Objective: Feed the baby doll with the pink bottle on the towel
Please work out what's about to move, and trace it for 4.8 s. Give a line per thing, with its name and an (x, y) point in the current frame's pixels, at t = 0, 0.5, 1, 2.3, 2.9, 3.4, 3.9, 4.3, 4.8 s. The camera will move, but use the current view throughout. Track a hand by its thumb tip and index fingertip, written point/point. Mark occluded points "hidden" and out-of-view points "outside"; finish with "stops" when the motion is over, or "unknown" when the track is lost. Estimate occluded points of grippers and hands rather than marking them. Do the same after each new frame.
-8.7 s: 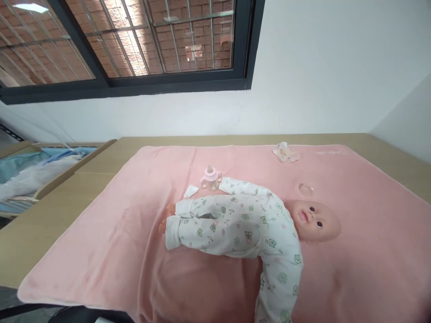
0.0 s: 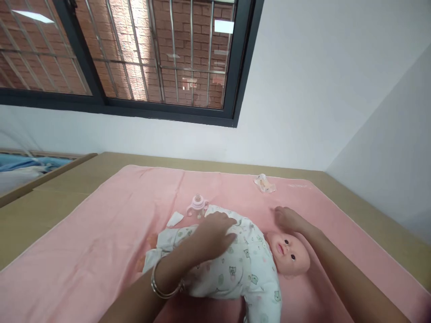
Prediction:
pink baby bottle with handles: (197, 206) (197, 206) (198, 211) (270, 213) stops
clear bottle cap: hidden hidden hidden hidden (292, 208) (292, 201) (296, 234) stops
baby doll in white printed onesie: (232, 260) (232, 260) (232, 260) (232, 260) (232, 260) (232, 260) (232, 260) (229, 261) (225, 250)
left hand: (235, 233)/(235, 224) (244, 236)/(243, 226) (243, 236)/(241, 230) (240, 237)/(239, 228) (242, 293)/(250, 238) (236, 299)/(256, 248) (234, 235)/(231, 227) (229, 231)/(224, 228) (235, 216)/(230, 212)
right hand: (280, 219)/(275, 211) (201, 195)/(196, 187) (197, 208)/(194, 201) (268, 207)/(268, 193) (281, 207)/(283, 191) (282, 202)/(284, 189) (304, 241)/(306, 230) (267, 292)/(260, 290) (260, 272)/(254, 262)

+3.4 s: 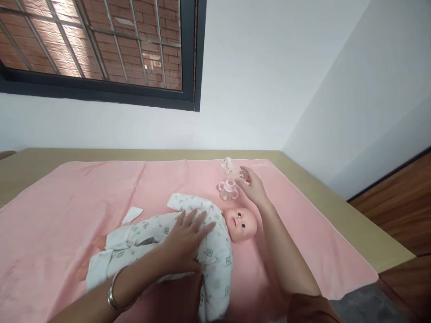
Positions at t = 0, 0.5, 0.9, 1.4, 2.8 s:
clear bottle cap: (244, 177) (250, 204) stops
baby doll in white printed onesie: (189, 240) (189, 240) (189, 241) (184, 231) (185, 236)
left hand: (197, 271)/(214, 224) (195, 216)/(193, 209) (191, 214)/(187, 211) (196, 199)/(192, 196) (203, 203)/(199, 199)
right hand: (237, 179)/(241, 167) (256, 209)/(259, 200) (220, 258)/(219, 258) (214, 243)/(213, 236) (214, 292)/(217, 303)

